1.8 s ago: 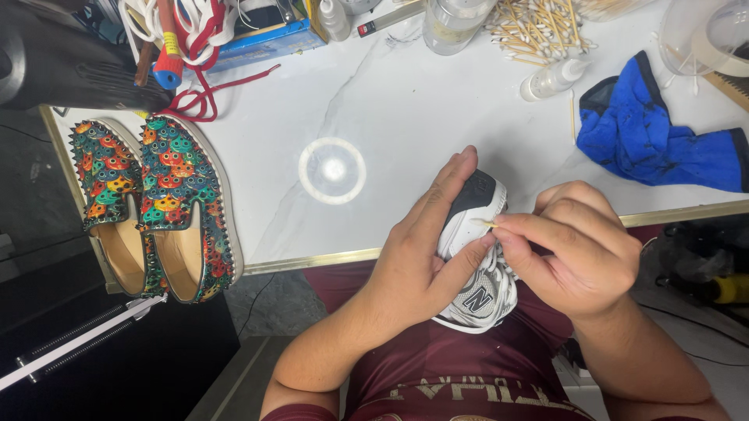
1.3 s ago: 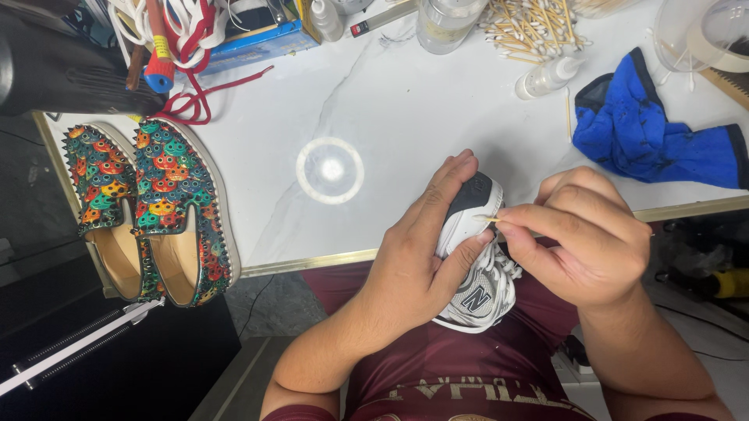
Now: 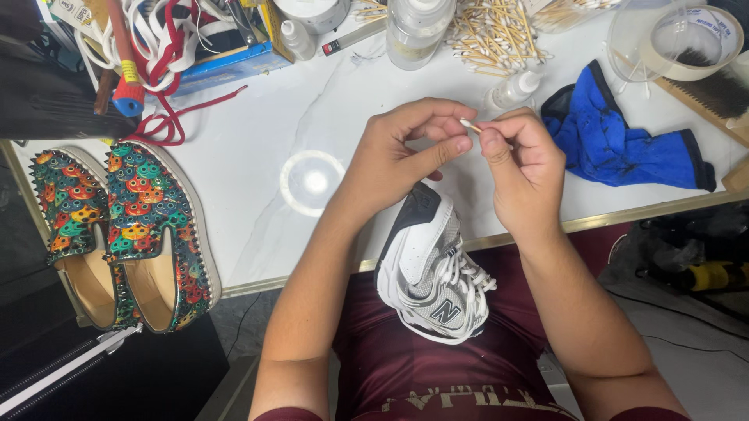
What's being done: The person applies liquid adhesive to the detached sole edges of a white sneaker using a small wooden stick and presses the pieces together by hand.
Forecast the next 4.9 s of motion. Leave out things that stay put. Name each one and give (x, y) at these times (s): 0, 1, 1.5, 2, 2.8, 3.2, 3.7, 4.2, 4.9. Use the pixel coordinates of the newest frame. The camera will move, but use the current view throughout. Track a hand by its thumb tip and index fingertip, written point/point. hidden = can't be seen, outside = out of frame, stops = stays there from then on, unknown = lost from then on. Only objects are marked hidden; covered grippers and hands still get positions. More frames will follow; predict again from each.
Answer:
wooden cotton swab: (483, 132) (418, 105) (414, 106) (413, 106) (413, 107) (411, 105) (429, 118) (459, 138) (414, 112)
small clear dropper bottle: (511, 91) (512, 95) (489, 114) (488, 115) (489, 114) (493, 109) (507, 95) (509, 90) (497, 92)
left hand: (465, 142)/(471, 115) (409, 118)/(401, 111) (405, 119)/(397, 114) (406, 119)/(398, 114) (406, 119)/(398, 115) (402, 119)/(395, 114) (409, 132)/(406, 125) (428, 144)/(437, 140) (402, 129)/(396, 123)
right hand: (485, 133)/(482, 134) (488, 107)/(518, 79) (471, 135)/(494, 94) (470, 134)/(493, 100) (469, 133)/(493, 97) (474, 128)/(498, 95) (487, 111)/(516, 76) (462, 150)/(462, 135) (477, 108)/(511, 90)

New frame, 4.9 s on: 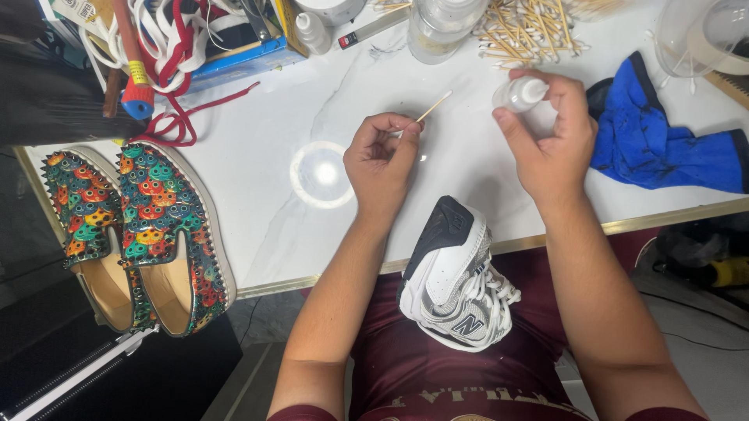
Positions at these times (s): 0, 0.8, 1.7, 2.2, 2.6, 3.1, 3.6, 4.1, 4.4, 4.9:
white and grey sneaker: (455, 277) (455, 277) (455, 277) (455, 277) (455, 277) (467, 271) stops
wooden cotton swab: (428, 112) (420, 116) (428, 121) (477, 131) (515, 138) (508, 262) (513, 246) (515, 247) (503, 264) (513, 254)
small clear dropper bottle: (520, 95) (498, 126) (526, 91) (532, 87) stops
left hand: (415, 129)/(409, 123) (410, 133)/(402, 130) (419, 137)/(411, 134) (450, 146)/(451, 138) (416, 186)/(438, 126) (465, 282)/(475, 184) (446, 260)/(480, 182) (452, 259)/(482, 182) stops
right hand: (496, 109)/(534, 91) (487, 139)/(502, 102) (507, 106)/(537, 82) (471, 154)/(473, 138) (503, 148)/(507, 144) (508, 256)/(531, 241) (515, 238)/(527, 230) (520, 239)/(532, 232) (514, 243)/(526, 240) (523, 235)/(533, 230)

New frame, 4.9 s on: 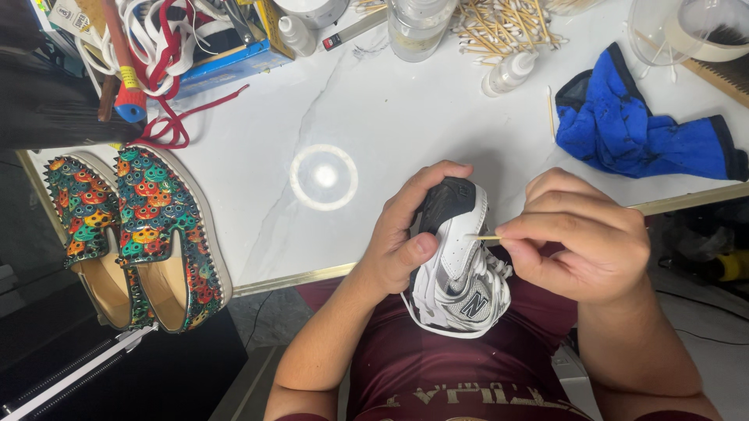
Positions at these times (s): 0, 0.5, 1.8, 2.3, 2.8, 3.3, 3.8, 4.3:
wooden cotton swab: (494, 237) (486, 238) (491, 232) (490, 226) (480, 231) (494, 215) (486, 226) (486, 230)
right hand: (504, 219)/(511, 213) (492, 226)/(501, 215) (495, 218)/(504, 211) (499, 211)/(508, 201) (489, 217)/(496, 208) (496, 212)/(503, 203) (483, 221)/(492, 217) (484, 227)/(494, 223)

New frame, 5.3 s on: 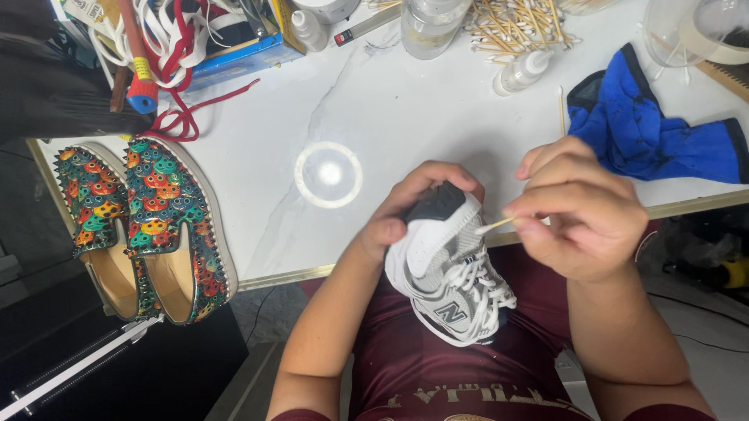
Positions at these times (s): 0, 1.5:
wooden cotton swab: (507, 221) (485, 215)
left hand: (397, 228)/(469, 186) (482, 238)/(485, 177)
right hand: (508, 212)/(514, 202) (487, 207)/(496, 200)

